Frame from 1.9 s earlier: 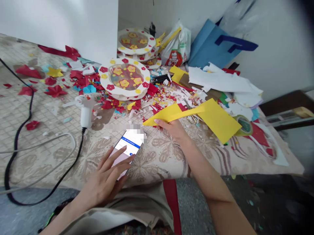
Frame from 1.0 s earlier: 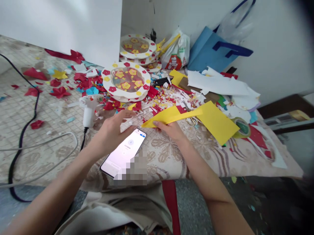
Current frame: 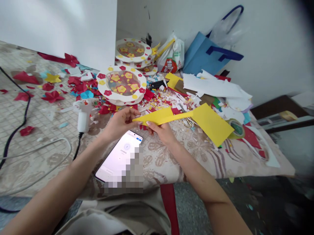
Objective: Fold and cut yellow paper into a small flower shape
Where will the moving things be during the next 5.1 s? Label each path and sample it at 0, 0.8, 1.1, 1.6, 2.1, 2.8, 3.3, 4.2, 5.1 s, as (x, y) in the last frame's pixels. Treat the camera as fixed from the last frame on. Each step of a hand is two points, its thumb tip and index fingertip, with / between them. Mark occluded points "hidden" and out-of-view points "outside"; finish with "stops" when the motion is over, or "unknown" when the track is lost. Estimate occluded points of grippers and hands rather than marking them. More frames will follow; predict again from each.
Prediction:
left hand: (142, 123)/(139, 115) (141, 126)/(139, 119) (142, 125)/(141, 124) (142, 122)/(138, 122) (141, 120)/(137, 122) (143, 122)/(140, 121) (143, 122)/(138, 124) stops
right hand: (147, 122)/(148, 126) (143, 120)/(143, 120) (144, 120)/(144, 122) (147, 118)/(144, 123) (145, 120)/(144, 120) (145, 121)/(145, 122) (144, 122)/(143, 123) (145, 120)/(145, 123) (146, 119)/(146, 123)

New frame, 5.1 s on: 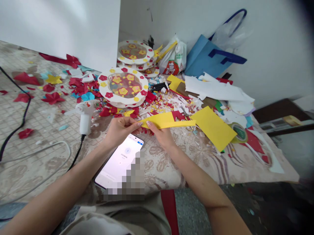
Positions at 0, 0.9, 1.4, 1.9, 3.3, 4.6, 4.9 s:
folded yellow paper: (155, 121) (154, 121) (154, 123) (151, 119) (153, 119) (149, 106) (147, 105)
left hand: (144, 124)/(140, 128) (143, 124)/(139, 127) (143, 124)/(140, 125) (142, 126)/(139, 126) (140, 122)/(139, 129) (144, 115)/(140, 118) (142, 113)/(140, 115)
right hand: (148, 123)/(148, 127) (144, 127)/(145, 130) (146, 125)/(146, 132) (146, 125)/(146, 125) (152, 124)/(153, 129) (179, 117)/(178, 119) (194, 123)/(194, 120)

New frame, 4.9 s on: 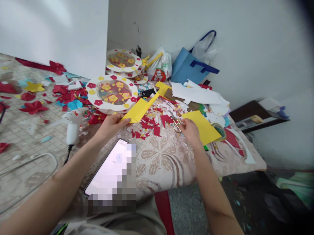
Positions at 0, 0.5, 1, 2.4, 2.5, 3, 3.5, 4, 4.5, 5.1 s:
folded yellow paper: (137, 112) (136, 111) (135, 111) (142, 117) (142, 118) (143, 119) (139, 113) (141, 120) stops
gold-handled scissors: (176, 123) (174, 119) (169, 113) (145, 130) (145, 129) (146, 130) (144, 132) (142, 134) stops
left hand: (133, 120)/(131, 121) (132, 119)/(130, 121) (131, 119)/(130, 120) (137, 124)/(132, 128) (137, 125)/(133, 128) (137, 125)/(133, 126) (133, 121)/(131, 122) (137, 126)/(129, 126) stops
right hand: (181, 125)/(181, 123) (177, 125)/(179, 119) (171, 119)/(177, 112) (140, 126)/(140, 122) (140, 125)/(141, 121) (143, 125)/(144, 126) unknown

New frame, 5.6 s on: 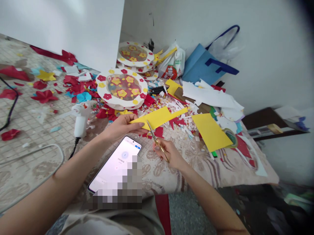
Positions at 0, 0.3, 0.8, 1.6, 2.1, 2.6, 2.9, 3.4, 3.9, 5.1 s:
folded yellow paper: (148, 121) (144, 122) (144, 125) (144, 126) (142, 126) (139, 123) (141, 121) (145, 125) stops
gold-handled scissors: (156, 139) (155, 139) (155, 139) (155, 140) (171, 128) stops
left hand: (146, 125)/(137, 124) (146, 126)/(138, 125) (146, 129)/(143, 128) (146, 130)/(144, 129) (148, 131)/(143, 132) (147, 129)/(141, 129) (143, 123)/(141, 125) (146, 124)/(142, 127) (144, 121)/(142, 124) (143, 121)/(142, 122)
right hand: (153, 146)/(156, 151) (153, 146)/(156, 152) (154, 145)/(155, 152) (152, 145)/(156, 153) (173, 133)/(175, 132) (141, 128)/(141, 125) (151, 125)/(152, 125) (147, 125)/(147, 126) (148, 125)/(149, 129) (146, 126)/(147, 126)

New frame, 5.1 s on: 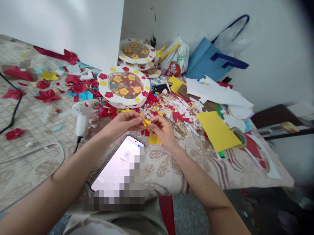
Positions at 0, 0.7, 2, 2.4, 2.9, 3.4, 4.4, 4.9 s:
left hand: (145, 119)/(144, 120) (141, 122)/(138, 116) (142, 125)/(139, 126) (142, 125)/(139, 126) (143, 125)/(138, 126) (143, 126)/(137, 125) (142, 126)/(136, 122) (145, 126)/(142, 128)

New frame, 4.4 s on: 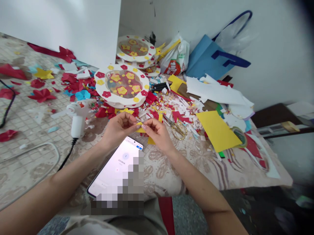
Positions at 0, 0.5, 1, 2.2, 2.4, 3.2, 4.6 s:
folded yellow paper: (140, 125) (141, 125) (141, 124) (142, 123) (142, 123) (132, 117) (142, 127)
left hand: (141, 127)/(135, 123) (143, 127)/(140, 129) (141, 126)/(138, 130) (141, 127)/(142, 132) (138, 124)/(140, 131) (134, 122)/(134, 126) (141, 130)/(139, 133)
right hand: (142, 127)/(144, 128) (144, 126)/(147, 131) (143, 128)/(146, 134) (146, 127)/(149, 131) (147, 126)/(151, 130) (149, 125)/(151, 127) (143, 128)/(144, 130)

